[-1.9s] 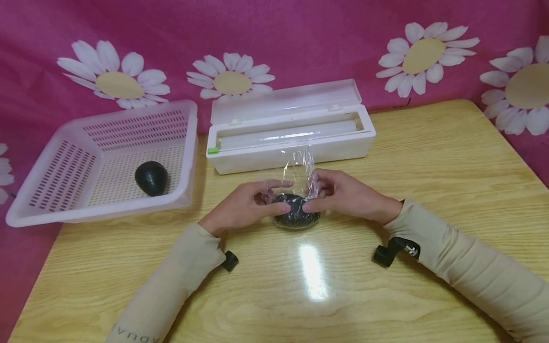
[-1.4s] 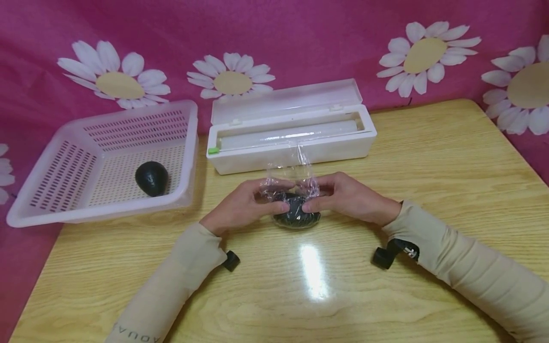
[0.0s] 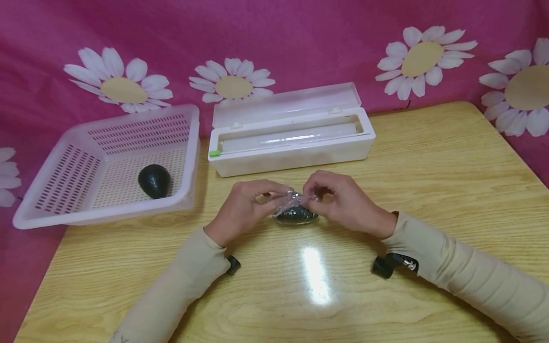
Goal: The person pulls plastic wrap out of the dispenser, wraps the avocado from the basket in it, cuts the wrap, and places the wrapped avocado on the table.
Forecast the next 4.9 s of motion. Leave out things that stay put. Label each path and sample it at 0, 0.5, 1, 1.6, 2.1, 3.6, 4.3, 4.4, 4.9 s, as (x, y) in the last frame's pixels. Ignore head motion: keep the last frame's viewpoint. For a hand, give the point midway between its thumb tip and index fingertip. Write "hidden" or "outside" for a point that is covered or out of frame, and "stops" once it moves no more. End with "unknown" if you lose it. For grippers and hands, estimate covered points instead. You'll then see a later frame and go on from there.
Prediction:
avocado in clear plastic wrap: (296, 211) (294, 207) (296, 206) (296, 204) (294, 205) (295, 200) (291, 197) stops
left hand: (291, 197) (293, 200) (291, 196) (280, 210) (279, 231) (293, 198) (295, 196) (295, 195) (301, 193)
right hand: (307, 202) (306, 215) (307, 210) (300, 203) (299, 203) (298, 196) (299, 204) stops

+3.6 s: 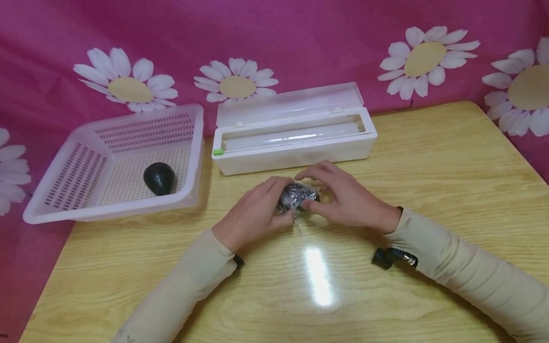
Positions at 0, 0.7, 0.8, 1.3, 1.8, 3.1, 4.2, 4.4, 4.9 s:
avocado in clear plastic wrap: (298, 198) (293, 195) (293, 195) (294, 196) (295, 196) (295, 192) stops
left hand: (295, 196) (297, 194) (297, 194) (303, 191) (304, 188) (302, 190) (297, 182) (288, 184) (286, 190)
right hand: (301, 194) (301, 202) (301, 202) (302, 204) (308, 201) (313, 199) (299, 188) stops

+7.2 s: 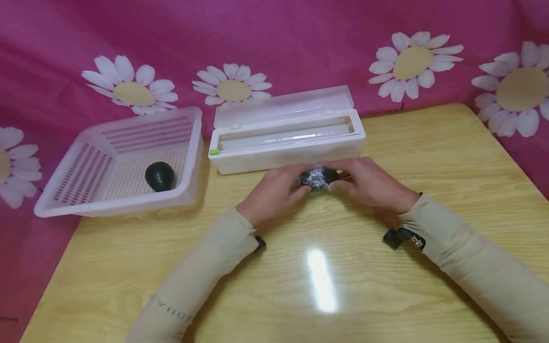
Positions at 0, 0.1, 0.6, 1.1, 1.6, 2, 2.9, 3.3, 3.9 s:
avocado in clear plastic wrap: (318, 177) (324, 177) (355, 168) (382, 160) (401, 154) (419, 147) (433, 145) (435, 144) (425, 144)
left hand: (315, 177) (320, 175) (347, 167) (369, 161) (389, 154) (405, 147) (418, 143) (416, 143) (403, 144)
right hand: (324, 176) (330, 174) (358, 167) (384, 159) (402, 153) (420, 146) (435, 144) stops

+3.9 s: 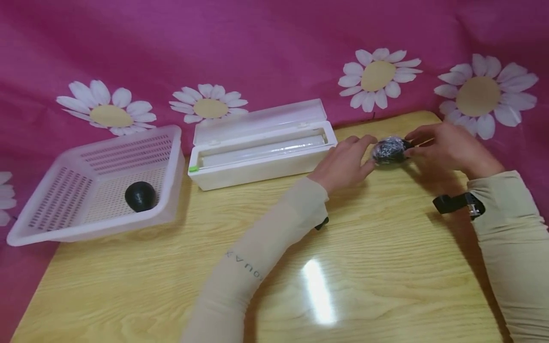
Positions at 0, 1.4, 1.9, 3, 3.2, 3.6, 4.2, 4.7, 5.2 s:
avocado in clear plastic wrap: (391, 151) (377, 151) stops
left hand: (373, 151) (259, 158) (240, 161) (246, 161) (246, 161) (245, 160) (244, 159) stops
right hand: (404, 147) (363, 135) (320, 140) (284, 155) (285, 155) (287, 155) (287, 153) (291, 150) (292, 149)

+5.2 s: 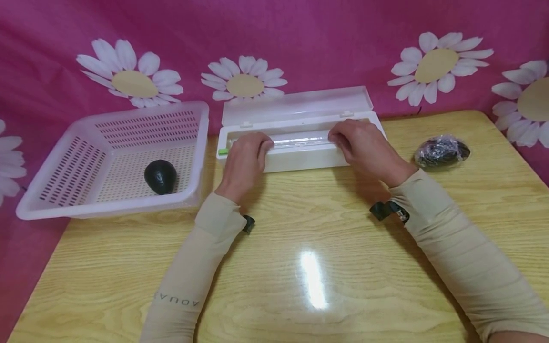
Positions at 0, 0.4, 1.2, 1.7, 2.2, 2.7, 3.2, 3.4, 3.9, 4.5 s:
left hand: (275, 144) (275, 143) (274, 141) (273, 146) (266, 143) (259, 141) stops
right hand: (333, 140) (333, 138) (334, 138) (335, 138) (340, 134) stops

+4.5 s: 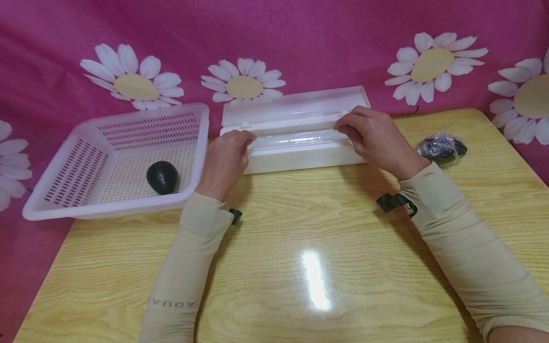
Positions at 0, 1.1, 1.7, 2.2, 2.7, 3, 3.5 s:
sheet of clear plastic wrap: (296, 137) (296, 134) (297, 130) (297, 123) (300, 116) (299, 114) (303, 104)
left hand: (257, 141) (253, 137) (249, 130) (243, 123) (234, 113) (228, 108) (220, 97)
right hand: (339, 131) (344, 123) (350, 114) (360, 101) (370, 84) (378, 73) (400, 44)

